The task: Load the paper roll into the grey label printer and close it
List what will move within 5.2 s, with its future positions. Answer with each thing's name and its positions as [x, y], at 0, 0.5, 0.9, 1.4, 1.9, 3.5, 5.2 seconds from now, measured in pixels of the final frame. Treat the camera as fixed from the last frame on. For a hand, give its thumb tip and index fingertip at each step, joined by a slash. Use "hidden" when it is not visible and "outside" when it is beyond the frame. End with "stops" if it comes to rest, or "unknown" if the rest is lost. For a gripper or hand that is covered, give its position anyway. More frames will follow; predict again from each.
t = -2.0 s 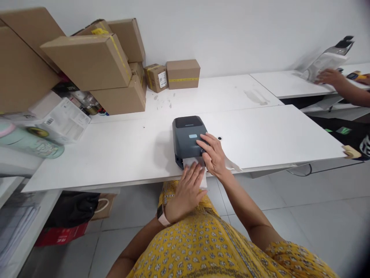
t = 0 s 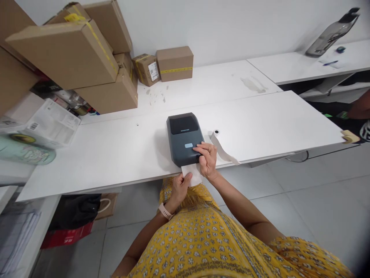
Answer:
grey label printer: [186, 139] [184, 138] [185, 139] [187, 139] [181, 123] [182, 122] hidden
large white paper roll: hidden hidden hidden [184, 141] [184, 141] [184, 137] [203, 123]
left hand: [192, 172]/[188, 184] [180, 171]/[179, 184] [177, 163]/[169, 149] [161, 147]/[158, 131] [175, 132]/[170, 121] [173, 128]/[164, 124] unknown
right hand: [201, 156]/[192, 148] [184, 151]/[186, 149] [193, 156]/[192, 145] [205, 136]/[206, 114] [183, 66]/[183, 53] [185, 144]/[176, 136] [219, 129]/[211, 122]

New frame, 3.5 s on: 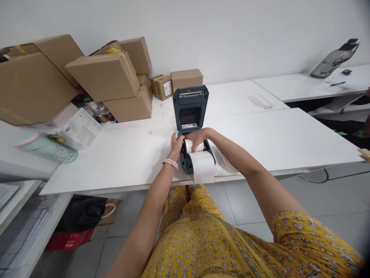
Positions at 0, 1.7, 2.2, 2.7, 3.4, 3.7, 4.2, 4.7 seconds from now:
large white paper roll: [194, 145] [212, 133] stops
small white paper roll: hidden [227, 138] [192, 146] stops
right hand: [194, 152]/[186, 144] [227, 139]/[220, 132] [192, 148]/[189, 144] [192, 150]/[187, 149] [197, 167]/[189, 164] [200, 169]/[192, 167] [200, 171]/[193, 168] [211, 76]/[205, 74]

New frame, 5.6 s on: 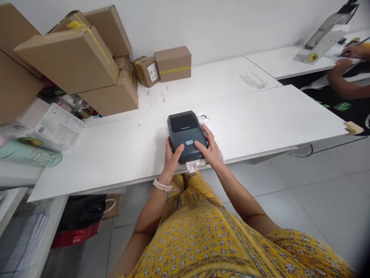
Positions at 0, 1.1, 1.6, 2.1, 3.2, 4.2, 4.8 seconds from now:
grey label printer: [187, 137] [186, 138] [186, 136] [187, 136] [182, 119] stops
small white paper roll: hidden hidden hidden hidden [185, 135] [217, 131] [210, 132]
left hand: [182, 143]/[171, 133] [203, 158]/[203, 167] [199, 169]/[200, 177] [178, 155]/[171, 143] [180, 138]/[172, 121] [177, 139]/[168, 123] [177, 139]/[167, 123]
right hand: [195, 140]/[199, 125] [197, 141]/[191, 137] [193, 145]/[188, 143] [194, 154]/[192, 141] [184, 126]/[178, 127] [217, 135]/[218, 129] [203, 127]/[199, 113]

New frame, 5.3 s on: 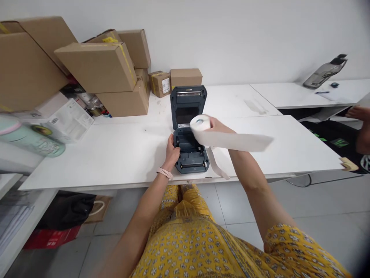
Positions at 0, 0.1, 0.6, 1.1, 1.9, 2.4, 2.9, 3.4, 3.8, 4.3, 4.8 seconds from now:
grey label printer: [188, 132] [189, 131] [189, 132] [188, 132] [189, 131] [189, 131] [189, 131] [190, 140] [191, 146] stops
large white paper roll: [193, 137] [189, 137] [188, 143] stops
left hand: [180, 149]/[173, 132] [180, 149]/[172, 133] [180, 149]/[173, 133] [180, 148]/[175, 133] [191, 154]/[190, 141] [198, 163]/[202, 157] [199, 165]/[201, 159] [200, 186]/[202, 170] [198, 188]/[205, 179] [186, 157]/[173, 146] unknown

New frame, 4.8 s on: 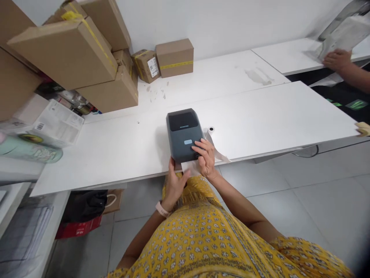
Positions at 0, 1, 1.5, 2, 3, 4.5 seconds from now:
grey label printer: [186, 135] [186, 135] [184, 135] [186, 134] [182, 118] [184, 117]
right hand: [200, 157]/[191, 147] [192, 150]/[187, 142] [181, 150]/[185, 145] [195, 151]/[199, 135] [174, 63]/[182, 37] unknown

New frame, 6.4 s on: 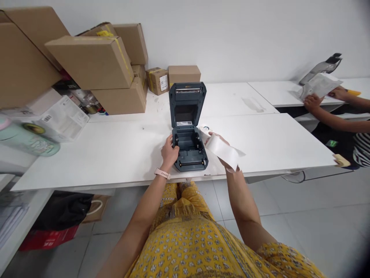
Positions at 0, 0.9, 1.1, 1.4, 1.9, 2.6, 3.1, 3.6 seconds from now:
grey label printer: [187, 130] [187, 128] [188, 129] [187, 129] [187, 129] [187, 129] [189, 143] [189, 145]
left hand: [176, 147]/[172, 134] [179, 146]/[175, 135] [179, 146]/[175, 135] [179, 147]/[176, 135] [181, 146]/[175, 135] [190, 161]/[175, 146] [195, 169]/[171, 154] [188, 163]/[170, 153]

